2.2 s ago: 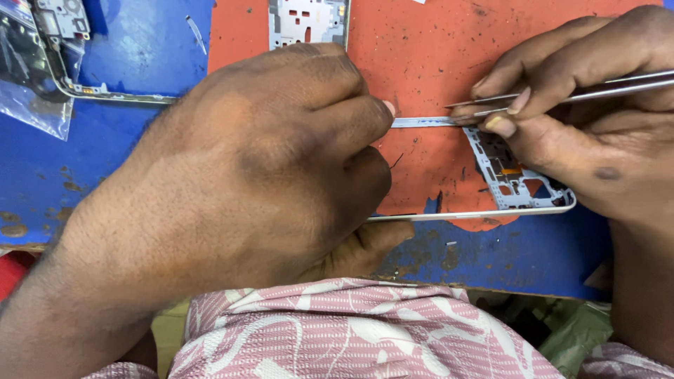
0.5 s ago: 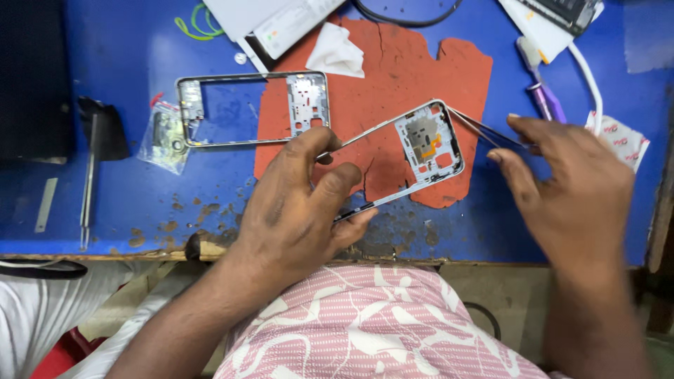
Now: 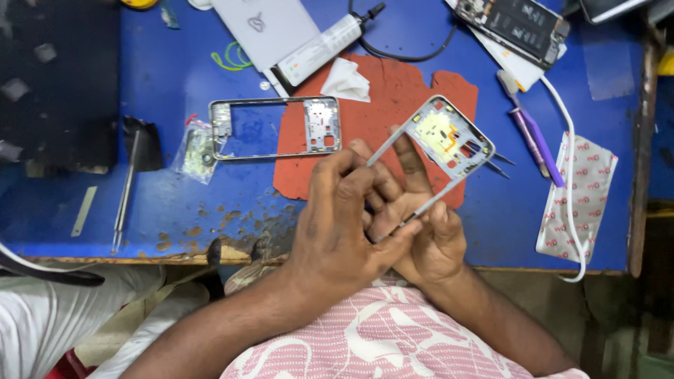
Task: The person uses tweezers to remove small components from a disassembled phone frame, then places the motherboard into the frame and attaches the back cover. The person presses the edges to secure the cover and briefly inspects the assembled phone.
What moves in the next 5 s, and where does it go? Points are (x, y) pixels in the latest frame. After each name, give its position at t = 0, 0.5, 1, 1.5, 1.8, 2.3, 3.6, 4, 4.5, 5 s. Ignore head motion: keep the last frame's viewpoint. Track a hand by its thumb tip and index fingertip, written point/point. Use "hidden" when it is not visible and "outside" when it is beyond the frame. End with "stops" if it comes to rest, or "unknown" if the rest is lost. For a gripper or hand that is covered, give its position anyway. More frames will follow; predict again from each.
silver phone mid-frame: (416, 168) (524, 164) (491, 164) (409, 173) (394, 175) (374, 188) (317, 192) (308, 233) (302, 226) (341, 209)
dark-edged phone mid-frame: (275, 127) (275, 127) (266, 133) (245, 122) stops
phone body with battery and black screen: (513, 26) (513, 26) (513, 26) (513, 26) (513, 26) (513, 26) (563, 29) (438, 163) (394, 187) (386, 183)
left hand: (416, 229)/(376, 171) (371, 239)/(358, 193) (228, 164)/(237, 148) (325, 170)/(331, 139) (334, 166)/(347, 145) (308, 187)/(318, 161) (249, 200)/(258, 172) (239, 227)/(251, 202) (231, 228)/(242, 202) (287, 222)/(296, 193)
right hand: (443, 208)/(400, 135) (579, 199)/(497, 156) (507, 196)/(472, 139) (394, 206)/(431, 140) (380, 215)/(414, 147) (491, 130)/(529, 73) (551, 71)/(583, 29) (452, 194)/(451, 146) (397, 223)/(388, 179) (397, 244)/(401, 187)

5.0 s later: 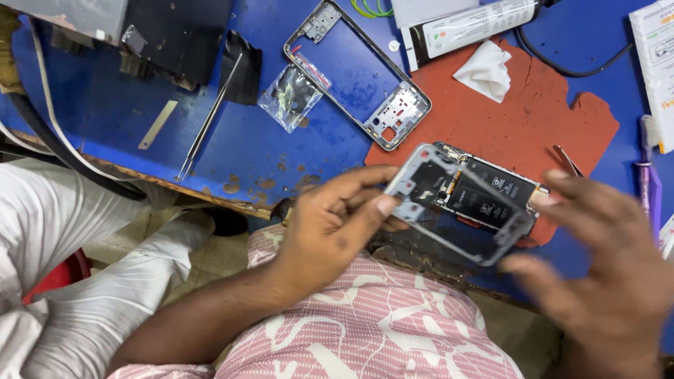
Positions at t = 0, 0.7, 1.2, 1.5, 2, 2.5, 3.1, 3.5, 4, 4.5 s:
silver phone mid-frame: (459, 205) (605, 191) outside outside outside (654, 246) (510, 182) (471, 180) stops
phone body with battery and black screen: (479, 193) (479, 193) (479, 193) (479, 193) (479, 193) (479, 193) (479, 193) (467, 179) stops
left hand: (390, 202)/(402, 172) (374, 104)/(410, 55) (387, 167)/(428, 146) (383, 164)/(422, 147) (381, 182)/(412, 159) (379, 180)/(407, 156) (379, 170)/(403, 151) (409, 183)/(431, 144) (409, 196)/(428, 151) (411, 197)/(431, 149)
right hand: (498, 259)/(536, 202) (587, 251)/(621, 210) outside outside outside outside (492, 230)/(483, 201) (482, 220)/(443, 205) (466, 225)/(442, 209) (470, 229)/(441, 206)

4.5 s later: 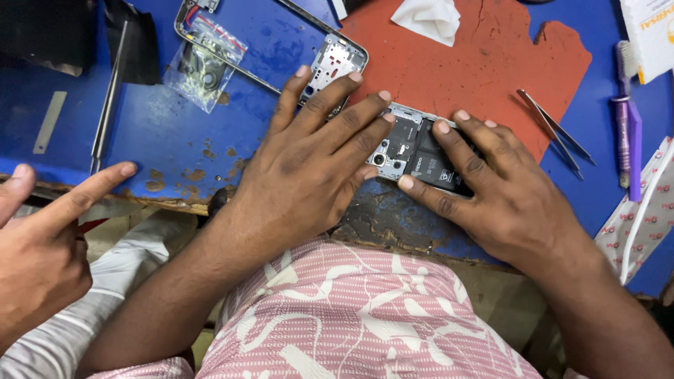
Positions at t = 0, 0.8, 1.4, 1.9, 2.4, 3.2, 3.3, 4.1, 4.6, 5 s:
silver phone mid-frame: (432, 154) (448, 129) (508, 73) (523, 139) (546, 122) (491, 136) (490, 133) (476, 148) (511, 132) (513, 149)
phone body with battery and black screen: (432, 154) (446, 123) (493, 118) (504, 144) (534, 130) (482, 140) (482, 138) (470, 140) (497, 137) (496, 148)
left hand: (372, 176)/(385, 122) (417, 156)/(441, 112) (501, 122)/(508, 71) (483, 134)/(529, 115) (490, 150)/(501, 128) (433, 135)/(457, 103) (431, 132)/(456, 104) (436, 149)/(481, 113) (479, 136)/(512, 112) (484, 141)/(538, 112)
right hand: (439, 202)/(405, 181) (460, 140)/(479, 130) (540, 139)/(557, 121) (537, 161)/(572, 125) (594, 151)/(617, 121) (546, 166)/(566, 147) (549, 166)/(568, 146) (488, 161)/(509, 150) (518, 162)/(553, 117) (520, 166)/(551, 137)

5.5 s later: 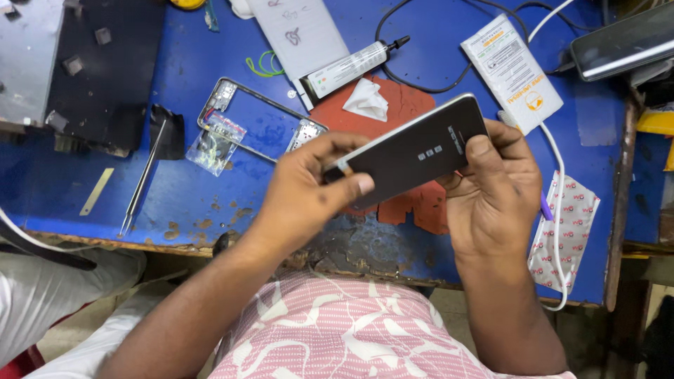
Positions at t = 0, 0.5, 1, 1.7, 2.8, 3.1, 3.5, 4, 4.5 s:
silver phone mid-frame: (405, 128) (368, 166) (377, 157) (371, 157) (375, 162) (372, 167) (369, 165) (358, 158) (346, 152)
phone body with battery and black screen: (409, 153) (371, 173) (377, 162) (366, 161) (371, 169) (369, 173) (366, 168) (363, 169) (351, 162)
left hand: (370, 180)/(369, 137) (371, 155)/(350, 96) (393, 181)/(334, 90) (377, 167)/(327, 96) (365, 158)/(326, 117) (360, 158)/(326, 123) (364, 163)/(330, 126) (365, 167)/(331, 124) (356, 159)/(337, 131)
right hand: (479, 141)/(480, 128) (401, 203)/(397, 174) (394, 195)/(401, 164) (408, 203)/(405, 161) (402, 183)/(414, 176) (397, 184)/(408, 179) (385, 181)/(399, 176) (382, 179)/(395, 167) (365, 168)/(375, 160)

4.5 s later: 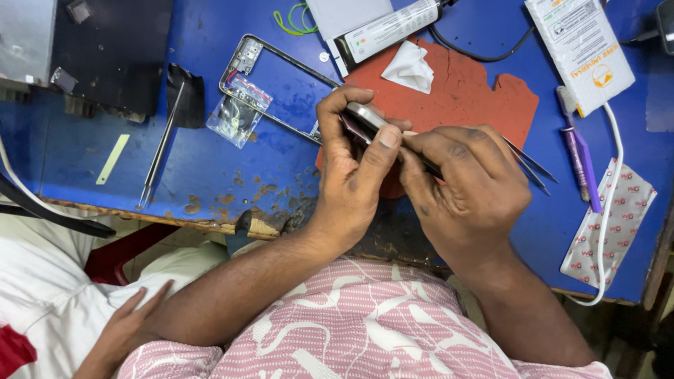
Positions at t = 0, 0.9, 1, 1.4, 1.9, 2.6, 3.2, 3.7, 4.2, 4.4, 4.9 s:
silver phone mid-frame: (379, 124) (382, 124) (380, 125) (405, 126) (456, 128) (466, 128) (461, 124) (395, 128) (373, 145) (371, 145) (399, 145)
phone body with battery and black screen: (384, 137) (379, 135) (377, 135) (398, 143) (474, 140) (484, 135) (481, 133) (389, 135) (371, 142) (370, 143) (399, 143)
left hand: (391, 133)/(368, 98) (392, 132)/(367, 91) (391, 133)/(367, 93) (415, 135)/(378, 83) (444, 157)/(415, 167) (440, 187)/(418, 194) (430, 169)/(418, 181) (407, 115)/(371, 59) (309, 66)/(365, 70) (308, 65)/(368, 73) (315, 69)/(370, 87)
right hand: (401, 145)/(415, 137) (421, 160)/(424, 153) (417, 159)/(421, 149) (405, 184)/(422, 148) (508, 144)/(478, 120) (508, 155)/(492, 114) (510, 150)/(493, 110) (389, 212)/(400, 163) (456, 194)/(479, 182) (457, 191)/(492, 180) (458, 184)/(521, 199)

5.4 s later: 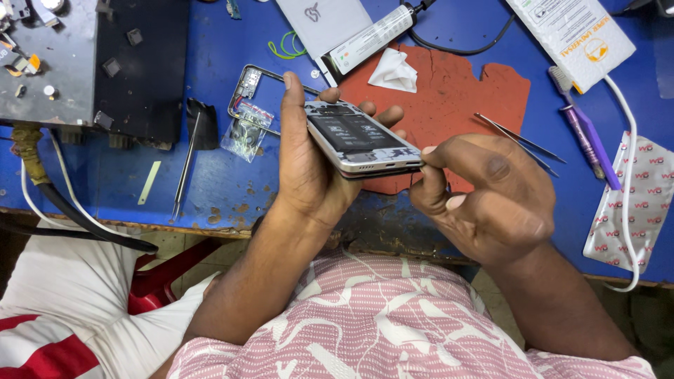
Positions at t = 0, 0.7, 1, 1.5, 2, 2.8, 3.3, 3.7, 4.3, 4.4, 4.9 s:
silver phone mid-frame: (358, 137) (365, 118) (367, 117) (364, 117) (370, 124) (378, 134) (441, 110) (411, 111) (447, 26) (440, 33) (431, 49)
phone body with battery and black screen: (356, 135) (365, 122) (367, 121) (364, 122) (370, 124) (378, 130) (438, 140) (415, 145) (446, 36) (440, 42) (431, 57)
left hand: (282, 86)/(338, 92) (301, 94)/(335, 89) (307, 97)/(336, 91) (310, 96)/(337, 94) (294, 89)/(337, 86) (313, 112)/(341, 67) (391, 140)/(386, 117) (393, 142)/(390, 120) (443, 45)/outside (440, 49)/outside (427, 70)/(436, 36)
right hand: (419, 162)/(476, 209) (420, 139)/(481, 154) (425, 136)/(476, 172) (416, 135)/(470, 172) (466, 132)/(531, 127) (418, 177)/(427, 128) (477, 154)/(479, 117) (411, 187)/(446, 102) (436, 96)/(507, 1) (434, 95)/outside (426, 107)/(485, 8)

